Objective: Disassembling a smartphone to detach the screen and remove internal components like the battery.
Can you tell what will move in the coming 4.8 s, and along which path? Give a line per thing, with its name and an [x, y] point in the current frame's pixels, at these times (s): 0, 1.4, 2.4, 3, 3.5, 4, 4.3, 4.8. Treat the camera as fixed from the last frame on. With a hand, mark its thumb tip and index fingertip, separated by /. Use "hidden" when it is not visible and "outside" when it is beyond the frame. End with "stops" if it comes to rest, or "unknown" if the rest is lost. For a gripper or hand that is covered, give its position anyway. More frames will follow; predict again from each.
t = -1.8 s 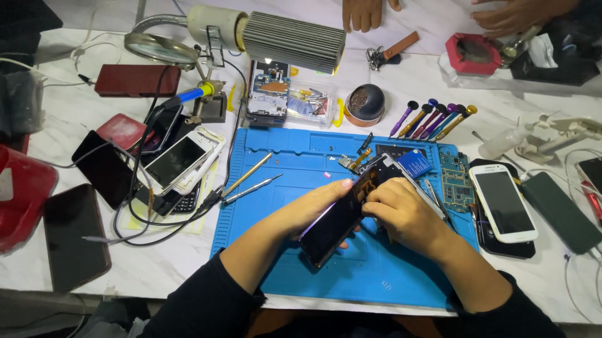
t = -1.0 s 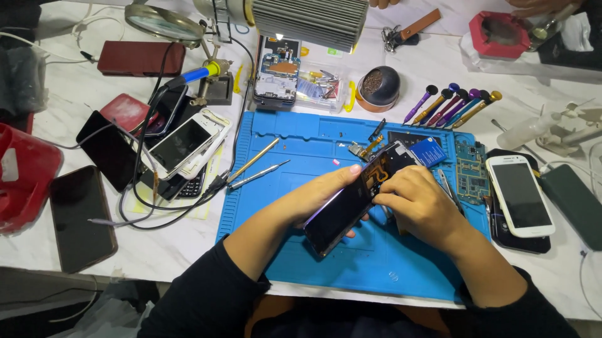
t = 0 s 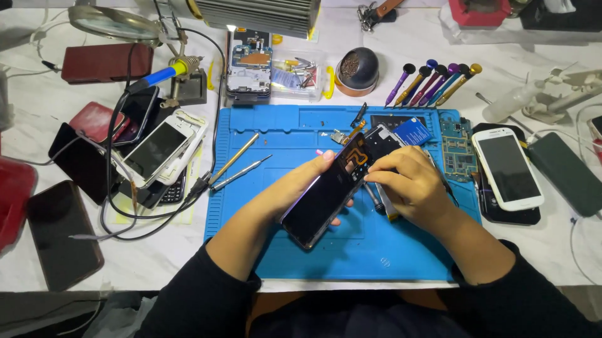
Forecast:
left hand: [337, 154]/[357, 165] [334, 161]/[354, 171] [335, 158]/[357, 165] [339, 160]/[361, 163] [343, 177]/[360, 168] [340, 170]/[361, 166] [339, 164]/[361, 166] [337, 158]/[358, 159]

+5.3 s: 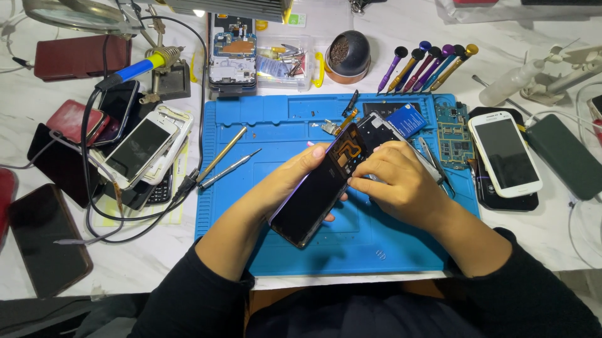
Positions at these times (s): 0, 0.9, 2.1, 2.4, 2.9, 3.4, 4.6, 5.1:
left hand: [326, 151]/[350, 150] [326, 152]/[353, 153] [327, 156]/[351, 157] [328, 157]/[352, 157] [332, 159]/[353, 159] [334, 163]/[353, 161] [331, 159]/[352, 158] [313, 149]/[339, 172]
right hand: [357, 174]/[354, 186] [360, 175]/[353, 182] [360, 169]/[359, 182] [361, 169]/[357, 182] [356, 176]/[354, 187] [353, 180]/[351, 190] [351, 179]/[349, 190] [360, 183]/[367, 187]

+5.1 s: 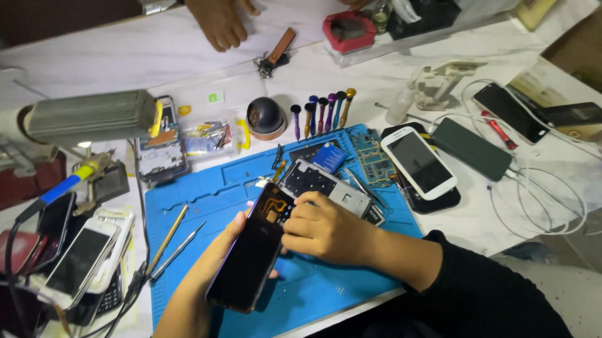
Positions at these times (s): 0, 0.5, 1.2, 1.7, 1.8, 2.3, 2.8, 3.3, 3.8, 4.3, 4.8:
purple phone back cover: [250, 249] [249, 246] [231, 235] [217, 232] [211, 230] [210, 228] [234, 238] [239, 240] [224, 232] [215, 230] [214, 231]
silver precision screwdriver: hidden hidden [291, 225] [291, 196] [295, 185] [298, 186] [281, 236] [289, 255] stops
black and silver phone chassis: [326, 190] [326, 190] [326, 190] [326, 190] [326, 190] [326, 190] [326, 190] [326, 190] [319, 188] [328, 171] [314, 190]
left hand: [243, 214]/[279, 225] [245, 213]/[276, 210] [221, 205]/[253, 194] [202, 205]/[239, 191] [195, 204]/[235, 190] [185, 205]/[240, 201] [227, 217]/[250, 201] [234, 218]/[253, 201] [209, 211]/[241, 197] [196, 212]/[232, 194] [196, 211]/[231, 196]
right hand: [279, 238]/[289, 238] [279, 234]/[281, 239] [291, 210]/[289, 208] [305, 200]/[309, 195] [308, 195]/[311, 191] [307, 201]/[308, 194] [290, 240]/[287, 240] [292, 228]/[284, 227] [306, 218]/[308, 171] [325, 198]/[320, 160] [315, 223]/[315, 181]

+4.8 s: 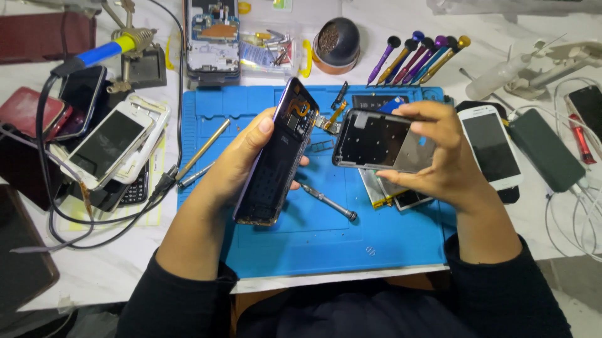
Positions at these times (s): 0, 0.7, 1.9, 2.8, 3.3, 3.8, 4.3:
purple phone back cover: [276, 153] [279, 155] [276, 158] [277, 163] stops
black and silver phone chassis: [386, 142] [418, 114] [417, 144] [410, 132] [419, 129] stops
left hand: [269, 123]/[297, 120] [272, 125]/[301, 122] [270, 123]/[299, 124] [268, 126]/[299, 127] [269, 126]/[298, 129] [277, 128]/[304, 130] [277, 128]/[306, 135]
right hand: [378, 177]/[416, 130] [455, 104]/[393, 100] [441, 119]/[428, 101] [426, 126]/[430, 102] [381, 158]/[382, 141] [369, 172]/[379, 159] [372, 175]/[383, 161]

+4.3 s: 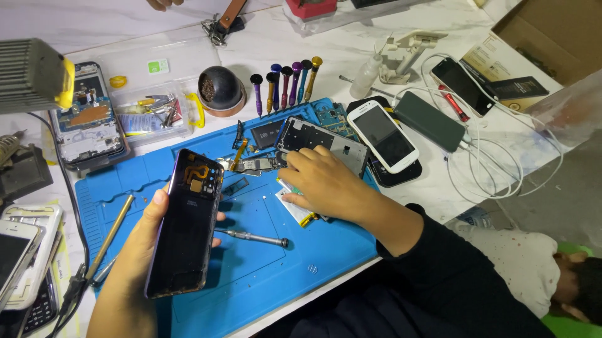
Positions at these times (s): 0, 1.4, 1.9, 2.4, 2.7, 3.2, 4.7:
purple phone back cover: [185, 223] [184, 219] [176, 219] [168, 221] [167, 220] [158, 219] [171, 220]
silver precision screwdriver: [252, 237] [252, 237] [252, 237] [252, 237] [252, 237] [252, 237] [232, 238]
yellow-edged battery with green sticker: [299, 200] [306, 200] [312, 189] [303, 211] [315, 189] [322, 161] [290, 215]
yellow-edged silver battery: [291, 207] [291, 207] [291, 207] [291, 212] [303, 190] [316, 163] [310, 219]
left hand: [162, 192]/[207, 184] [164, 192]/[202, 180] [152, 192]/[199, 183] [147, 195]/[189, 186] [142, 197]/[188, 184] [126, 194]/[184, 184] [148, 198]/[187, 180]
right hand: [286, 197]/[290, 182] [313, 213]/[308, 192] [324, 211]/[296, 164] [311, 230]/[282, 199] [318, 215]/[304, 179] [324, 184]/[317, 140] [261, 245]/[255, 247]

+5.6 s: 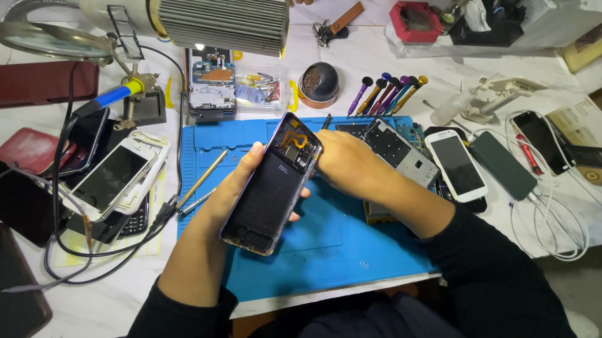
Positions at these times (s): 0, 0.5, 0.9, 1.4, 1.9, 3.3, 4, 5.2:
purple phone back cover: [272, 185] [278, 184] [285, 186] [295, 204] [306, 183] [288, 146] [276, 134] [255, 123]
left hand: [266, 149]/[300, 149] [274, 146]/[310, 155] [285, 145]/[316, 157] [307, 168]/[327, 161] [282, 148]/[323, 156] [267, 137]/[264, 128] [236, 125]/[240, 123] [205, 122]/[215, 116]
right hand: [308, 156]/[314, 160] [412, 107]/[408, 114] [399, 118]/[392, 137] [341, 180]/[331, 167] [346, 159]/[342, 160] [327, 145]/[328, 73] [375, 142]/[369, 136] [349, 167]/[341, 167]

